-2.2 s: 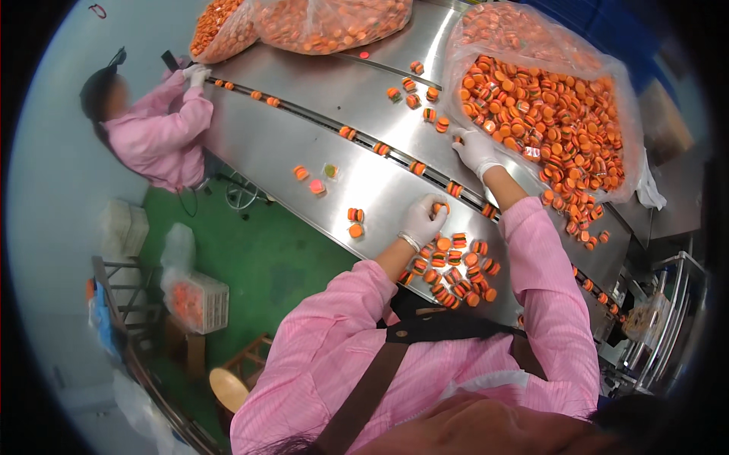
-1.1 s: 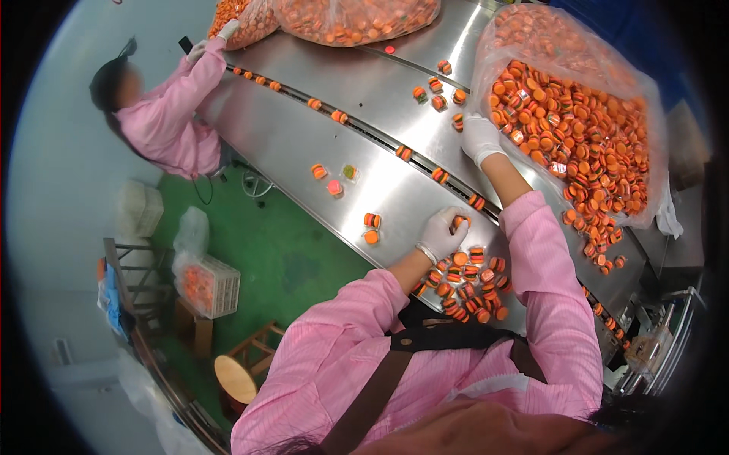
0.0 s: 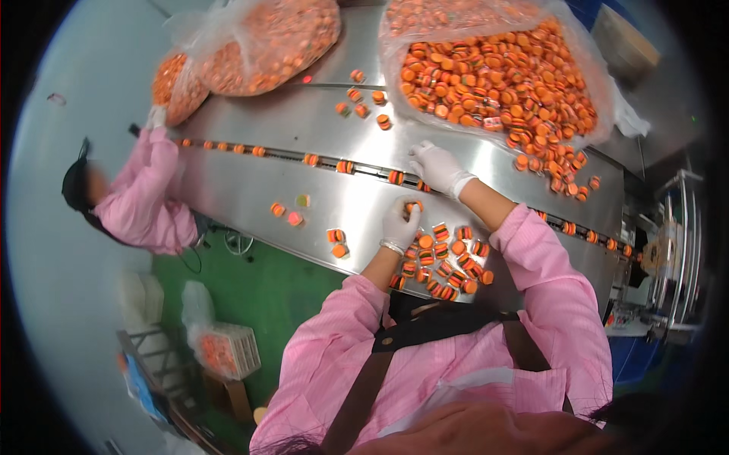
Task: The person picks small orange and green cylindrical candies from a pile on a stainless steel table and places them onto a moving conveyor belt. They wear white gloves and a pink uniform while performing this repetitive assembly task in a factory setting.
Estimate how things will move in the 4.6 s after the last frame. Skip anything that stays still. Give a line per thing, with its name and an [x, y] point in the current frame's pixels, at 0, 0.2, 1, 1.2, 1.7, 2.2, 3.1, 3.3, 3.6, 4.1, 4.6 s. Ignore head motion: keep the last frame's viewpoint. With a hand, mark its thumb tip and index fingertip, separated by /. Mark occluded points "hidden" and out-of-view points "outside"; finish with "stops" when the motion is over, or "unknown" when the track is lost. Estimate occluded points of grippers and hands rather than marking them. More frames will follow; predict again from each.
orange striped candy: [411, 208] [410, 206] [409, 204] [407, 206] [405, 207] [403, 206] [406, 203] [404, 205] [408, 205] [401, 198] [398, 194]
orange striped candy: [424, 185] [439, 189] hidden hidden hidden hidden hidden hidden hidden hidden hidden
orange striped candy: hidden hidden [510, 210] [503, 246] [507, 260] stops
orange striped candy: hidden hidden hidden hidden hidden [573, 126] [513, 201] hidden hidden hidden hidden
orange striped candy: hidden hidden hidden hidden hidden hidden hidden hidden [565, 193] [565, 209] [617, 238]
left hand: [416, 207]/[415, 201] [413, 206]/[413, 200] [410, 203]/[410, 198] [410, 205]/[410, 199] [407, 207]/[406, 201] [406, 205]/[405, 199] [409, 202]/[407, 196] [408, 204]/[406, 198] [415, 204]/[413, 201] [411, 197]/[409, 195] [405, 195]/[403, 193]
right hand: [416, 164]/[417, 157] [481, 165]/[475, 156] [508, 203]/[508, 203] [504, 235]/[506, 232] [557, 126]/[562, 103] [567, 128]/[567, 116] [510, 203]/[515, 199] [522, 204]/[529, 195] [553, 186]/[564, 181] [542, 189]/[547, 190] [539, 197]/[542, 194]

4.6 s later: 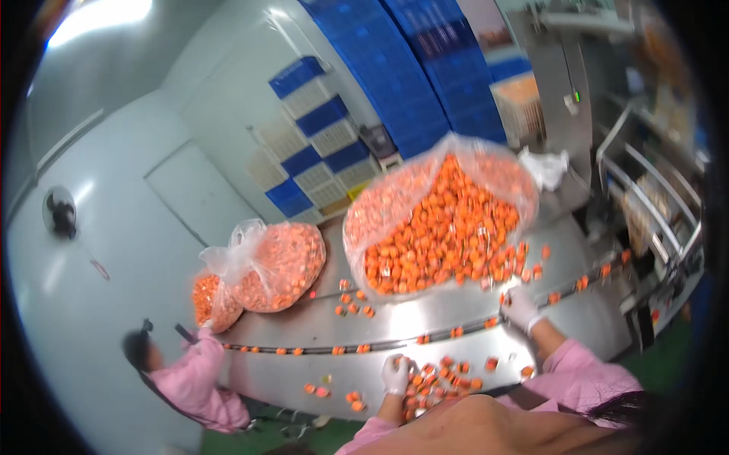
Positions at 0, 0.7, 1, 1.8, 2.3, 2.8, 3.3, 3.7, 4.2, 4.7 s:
orange striped candy: [505, 300] [474, 305] [433, 319] [484, 308] [484, 308] [484, 308] [484, 308] [484, 308] hidden hidden
orange striped candy: hidden hidden hidden [438, 299] [397, 334] [437, 326] [437, 326] [437, 326] hidden hidden
orange striped candy: hidden hidden hidden hidden hidden hidden [469, 294] [465, 302] [458, 314] [450, 327]
right hand: [502, 306]/[506, 301] [500, 322]/[501, 313] [473, 335]/[470, 328] [474, 300]/[479, 291] [444, 350]/[445, 332] [497, 274]/[510, 263] [500, 293]/[505, 283] [500, 304]/[505, 291] [497, 298]/[496, 288] [492, 324]/[498, 316]

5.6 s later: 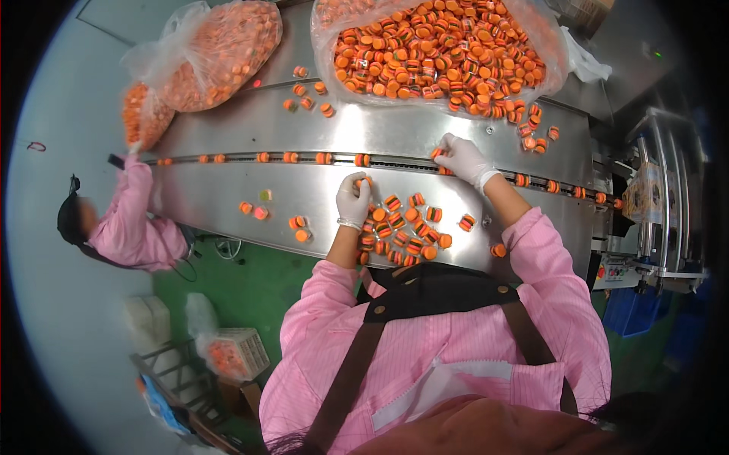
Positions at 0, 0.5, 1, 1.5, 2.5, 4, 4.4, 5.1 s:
orange striped candy: [362, 183] [362, 184] [363, 184] [361, 185] [363, 185] [363, 184] [379, 169] [464, 171]
orange striped candy: [437, 154] [441, 168] [441, 168] [441, 168] hidden hidden hidden hidden
orange striped candy: hidden hidden hidden hidden [491, 54] [493, 82] [498, 117] [500, 176]
left hand: [365, 181]/[363, 176] [364, 183]/[363, 177] [363, 185]/[361, 179] [364, 184]/[362, 178] [366, 184]/[363, 179] [365, 184]/[364, 179] [378, 168]/[378, 166] [421, 159]/[411, 146]
right hand: [439, 157]/[446, 151] [460, 137]/[470, 131] [476, 174]/[485, 166] [508, 132]/[511, 121] [482, 57]/[490, 47] [481, 84]/[488, 78] [435, 172]/[431, 167] [476, 140]/[479, 127]

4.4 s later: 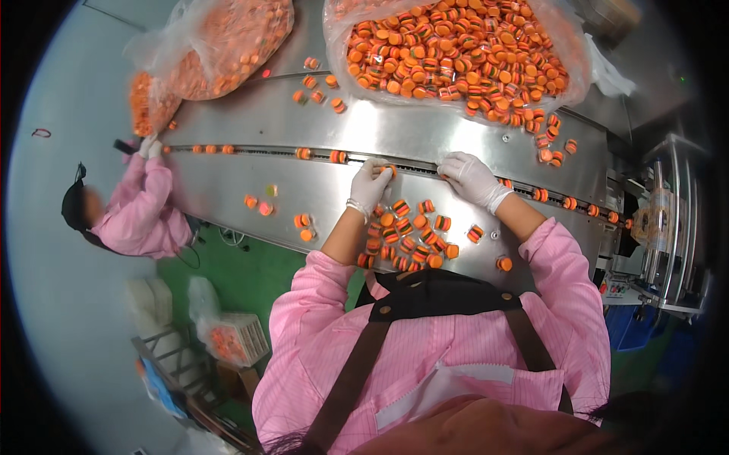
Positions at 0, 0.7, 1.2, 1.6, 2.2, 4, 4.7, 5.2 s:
orange striped candy: [388, 172] [476, 180] [476, 180] [476, 180] [476, 180] hidden hidden hidden
orange striped candy: [515, 125] [513, 188] hidden hidden hidden hidden hidden hidden
orange striped candy: hidden hidden [509, 104] [435, 171] [433, 170] [551, 197] [551, 197] hidden
orange striped candy: hidden hidden hidden hidden [387, 159] [516, 189] stops
orange striped candy: hidden hidden hidden [479, 124] [479, 124] [466, 217] stops
orange striped candy: hidden hidden hidden hidden hidden [410, 120] [395, 135] [403, 168]
left hand: [388, 169]/[388, 166] [433, 163]/[424, 149] [469, 103]/[474, 93] [455, 102]/[454, 88] [394, 163]/[391, 159] [383, 150]/[375, 134] [397, 132]/[397, 129] [406, 114]/[395, 94]
right hand: [447, 178]/[443, 173] [491, 148]/[495, 135] [495, 104]/[507, 103] [431, 179]/[434, 167] [437, 182]/[434, 172] [457, 224]/[459, 218] stops

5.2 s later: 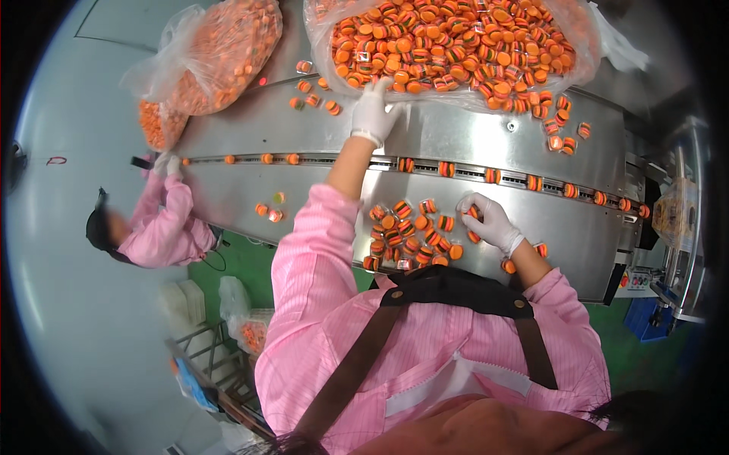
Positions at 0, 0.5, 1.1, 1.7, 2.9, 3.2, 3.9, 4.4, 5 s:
orange striped candy: [473, 212] [473, 212] [473, 211] hidden [473, 213] [471, 212] [472, 213] [471, 213] [476, 190]
orange striped candy: hidden [393, 80] [415, 167] [570, 181] [570, 181] [570, 181] hidden hidden hidden
orange striped candy: hidden hidden [399, 87] [396, 110] [462, 171] [462, 171] [462, 171] [462, 171] hidden
orange striped candy: hidden hidden hidden hidden hidden [394, 93] [409, 165] stops
orange striped candy: hidden hidden hidden hidden hidden hidden hidden [409, 81] [417, 167]
left hand: [403, 109]/[390, 89] [401, 86]/[399, 72] [411, 145]/[401, 136] [402, 112]/[398, 107] [434, 78]/[402, 64] [395, 95]/[394, 92] [412, 93]/[409, 74] [415, 88]/[413, 74] [418, 145]/[407, 130]

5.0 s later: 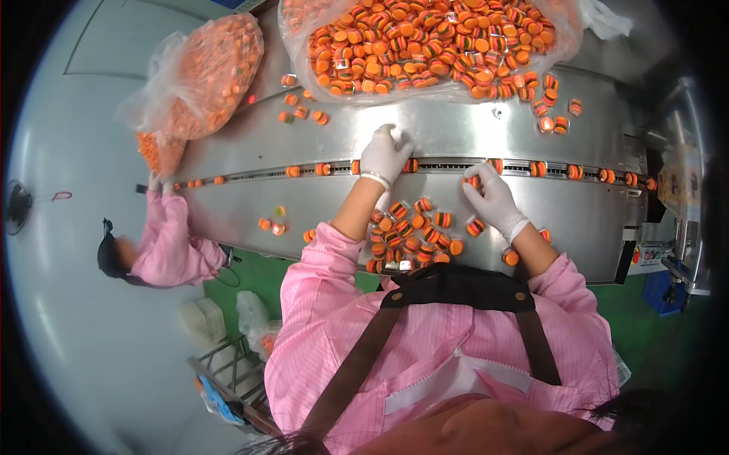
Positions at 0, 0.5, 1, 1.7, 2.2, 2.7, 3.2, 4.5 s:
orange striped candy: [473, 182] [501, 169] [532, 171] [532, 171] [532, 171] hidden hidden hidden
orange striped candy: [410, 166] [445, 166] [445, 166] [445, 166] hidden hidden hidden hidden
orange striped candy: hidden hidden [430, 103] [333, 167] [362, 167] stops
orange striped candy: [546, 124] [546, 124] [544, 125] [486, 160] [490, 164] [493, 168] [493, 168] hidden
orange striped candy: hidden hidden hidden hidden hidden hidden [385, 117] [462, 166]
orange striped candy: [560, 125] [560, 125] [560, 125] [560, 125] [560, 125] [559, 130] [557, 134] [482, 202]
left hand: [409, 144]/[397, 130] [494, 94]/[476, 73] [435, 108]/[433, 98] [334, 174]/[335, 162] [370, 97]/[360, 90] [376, 86]/[364, 86] [392, 125]/[383, 119] [377, 89]/[378, 82]
right hand: [468, 186]/[471, 179] [514, 163]/[519, 152] [537, 124]/[546, 121] [483, 167]/[484, 158] [425, 174]/[421, 168] [548, 121]/[556, 111] [544, 132]/[556, 127] [474, 212]/[480, 197]

